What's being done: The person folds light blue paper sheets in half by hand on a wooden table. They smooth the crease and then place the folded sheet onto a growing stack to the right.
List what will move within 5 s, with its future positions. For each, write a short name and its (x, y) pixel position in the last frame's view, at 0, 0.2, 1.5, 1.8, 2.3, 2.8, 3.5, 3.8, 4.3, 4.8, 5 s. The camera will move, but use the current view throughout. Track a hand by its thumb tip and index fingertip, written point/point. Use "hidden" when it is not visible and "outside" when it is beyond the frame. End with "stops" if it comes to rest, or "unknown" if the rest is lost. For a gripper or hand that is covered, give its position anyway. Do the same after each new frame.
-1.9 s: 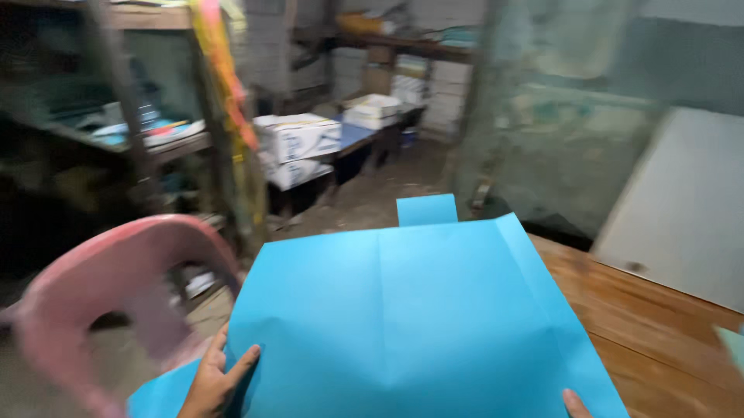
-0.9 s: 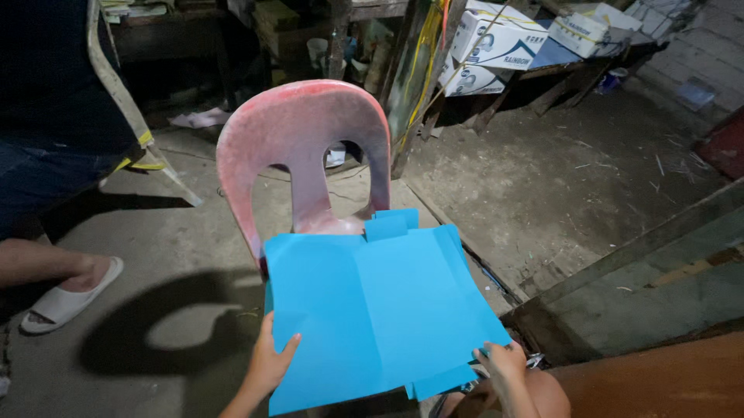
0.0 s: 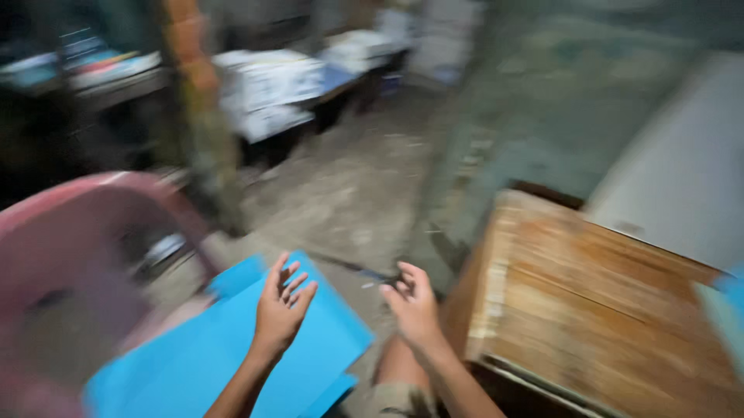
light blue paper folder: outside outside outside outside (723, 317) outside outside outside (682, 304) (647, 321) (650, 325)
left hand: (312, 287)/(287, 258) (433, 262)/(417, 220) (729, 345)/(720, 334) (656, 304)/(641, 291) (601, 309)/(580, 277) (621, 318)/(587, 276) (682, 389)/(652, 293) (583, 305)/(593, 253) (588, 319)/(578, 311) (595, 294)/(579, 265) (595, 282)/(579, 254)
right hand: (385, 287)/(401, 266) (502, 280)/(523, 253) outside (655, 345)/(652, 356) (688, 337)/(717, 344) (737, 354)/(739, 339) (673, 307)/(657, 282) (598, 323)/(605, 304) (604, 329)/(600, 305) (602, 364)/(598, 333) (607, 374)/(598, 337)

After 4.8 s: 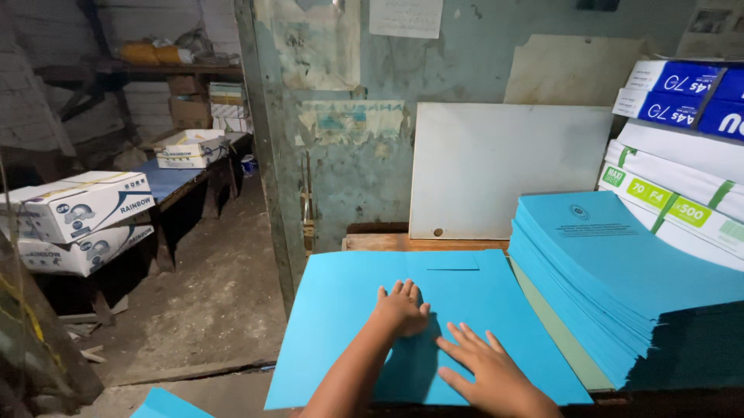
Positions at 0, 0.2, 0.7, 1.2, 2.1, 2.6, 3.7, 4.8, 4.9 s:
light blue paper folder: (409, 327) (413, 330) (410, 329) (405, 299) (408, 299) (407, 301) (382, 325) stops
left hand: (429, 304)/(414, 284) (428, 293)/(414, 274) (432, 327)/(419, 300) (425, 327)/(417, 302) (447, 341)/(417, 303) (454, 347)/(416, 302) (431, 387)/(405, 313) (499, 404)/(478, 339) (502, 406)/(480, 341)
right hand: (440, 367)/(435, 340) (443, 375)/(434, 343) (444, 374)/(435, 340) (436, 331)/(447, 308) (435, 389)/(444, 349) (481, 376)/(484, 346) (512, 369)/(509, 356) (480, 300)/(490, 285) (475, 293)/(487, 279)

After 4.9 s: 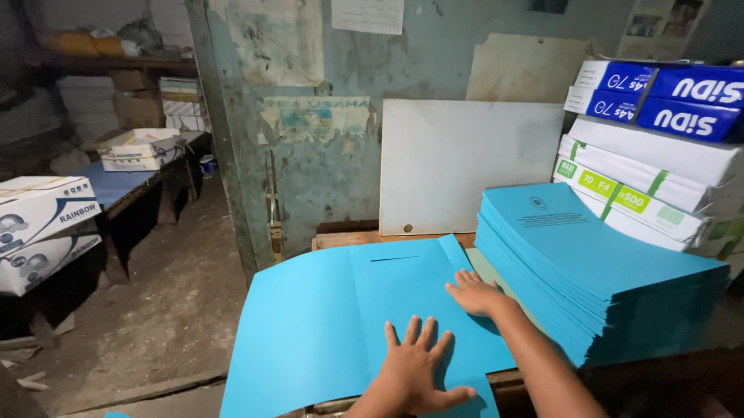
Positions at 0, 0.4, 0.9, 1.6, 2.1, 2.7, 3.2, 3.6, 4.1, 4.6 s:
light blue paper folder: (360, 323) (360, 322) (362, 324) (364, 334) (370, 344) (373, 345) (368, 341) (368, 345) (375, 343) (376, 351)
left hand: (476, 393)/(452, 332) (473, 394)/(450, 329) (474, 388)/(448, 329) (458, 393)/(463, 367) (431, 342)/(412, 323) (430, 307)/(408, 287) (419, 292)/(409, 281) (413, 288)/(406, 272) (428, 293)/(407, 271) (427, 293)/(403, 267)
right hand: (446, 285)/(457, 271) (431, 256)/(443, 246) (445, 283)/(453, 265) (468, 348)/(469, 330) (436, 304)/(435, 290) (431, 304)/(436, 285) (418, 278)/(408, 267) (410, 278)/(420, 265) (449, 300)/(466, 283) (488, 369)/(496, 337)

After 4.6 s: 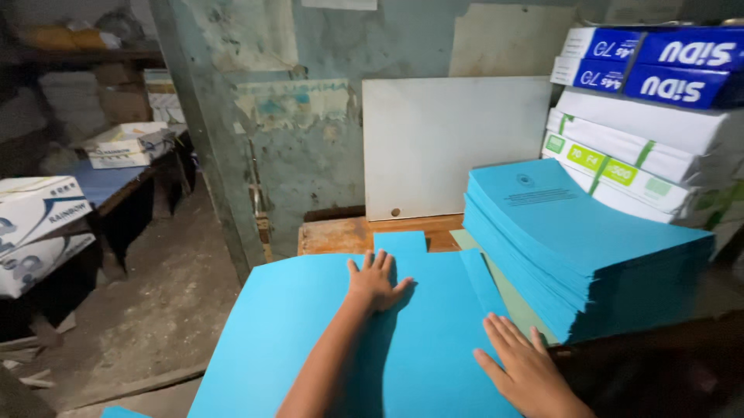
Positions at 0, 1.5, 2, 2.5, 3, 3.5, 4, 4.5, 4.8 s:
light blue paper folder: (360, 339) (342, 349) outside outside outside stops
light blue paper folder: (564, 214) (564, 214) (564, 214) (564, 214) (564, 214) (564, 214) (572, 212) (481, 232) (399, 282)
left hand: (413, 278)/(390, 254) (214, 380)/(195, 359) outside outside outside (285, 315)/(268, 289) (470, 263)/(457, 252) (423, 250)/(417, 250) (358, 292)/(337, 260)
right hand: (473, 351)/(482, 319) (490, 317)/(522, 305) (269, 305)/(296, 305) outside outside/(156, 387) (336, 282)/(353, 246) (549, 265)/(542, 275) (440, 282)/(438, 292) (385, 298)/(406, 288)

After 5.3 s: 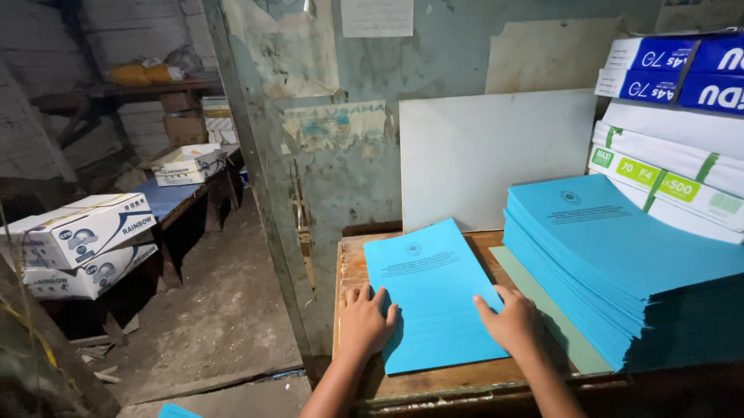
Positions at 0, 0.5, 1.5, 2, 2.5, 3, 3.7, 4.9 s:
light blue paper folder: (432, 296) (426, 305) (371, 299) (369, 311) (378, 312) (369, 314) (373, 317) (362, 325)
left hand: (396, 305)/(382, 296) (395, 301)/(387, 291) (354, 330)/(350, 289) (370, 347)/(380, 318) (411, 340)/(396, 310) (435, 366)/(393, 309) (439, 378)/(390, 312) (445, 396)/(438, 331)
right hand: (476, 298)/(492, 288) (418, 312)/(414, 296) (373, 354)/(362, 336) (381, 357)/(376, 343) (413, 355)/(412, 337) (433, 360)/(427, 340) (490, 349)/(499, 324) (442, 255)/(467, 244)

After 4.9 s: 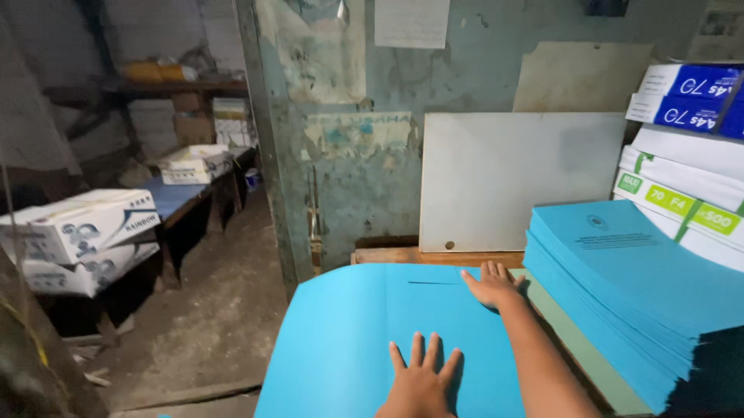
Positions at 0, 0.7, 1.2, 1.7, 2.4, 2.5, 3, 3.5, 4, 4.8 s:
light blue paper folder: (389, 343) (391, 339) (389, 305) (393, 309) (391, 319) (392, 323) (394, 319) (393, 331) stops
left hand: outside/(461, 352) (467, 308)/(445, 289) (458, 297)/(432, 288) (460, 292)/(435, 265) (443, 283)/(423, 262) (442, 285)/(422, 265) (438, 277)/(423, 265) (438, 283)/(425, 267) (441, 283)/(426, 268) (447, 284)/(425, 268)
right hand: (461, 271)/(486, 261) (460, 275)/(454, 273) (462, 274)/(461, 276) (461, 275)/(459, 271) (430, 265)/(436, 260) (429, 264)/(443, 259) (431, 271)/(442, 260) (432, 271)/(450, 261) (433, 273)/(452, 261) (441, 278)/(458, 261)

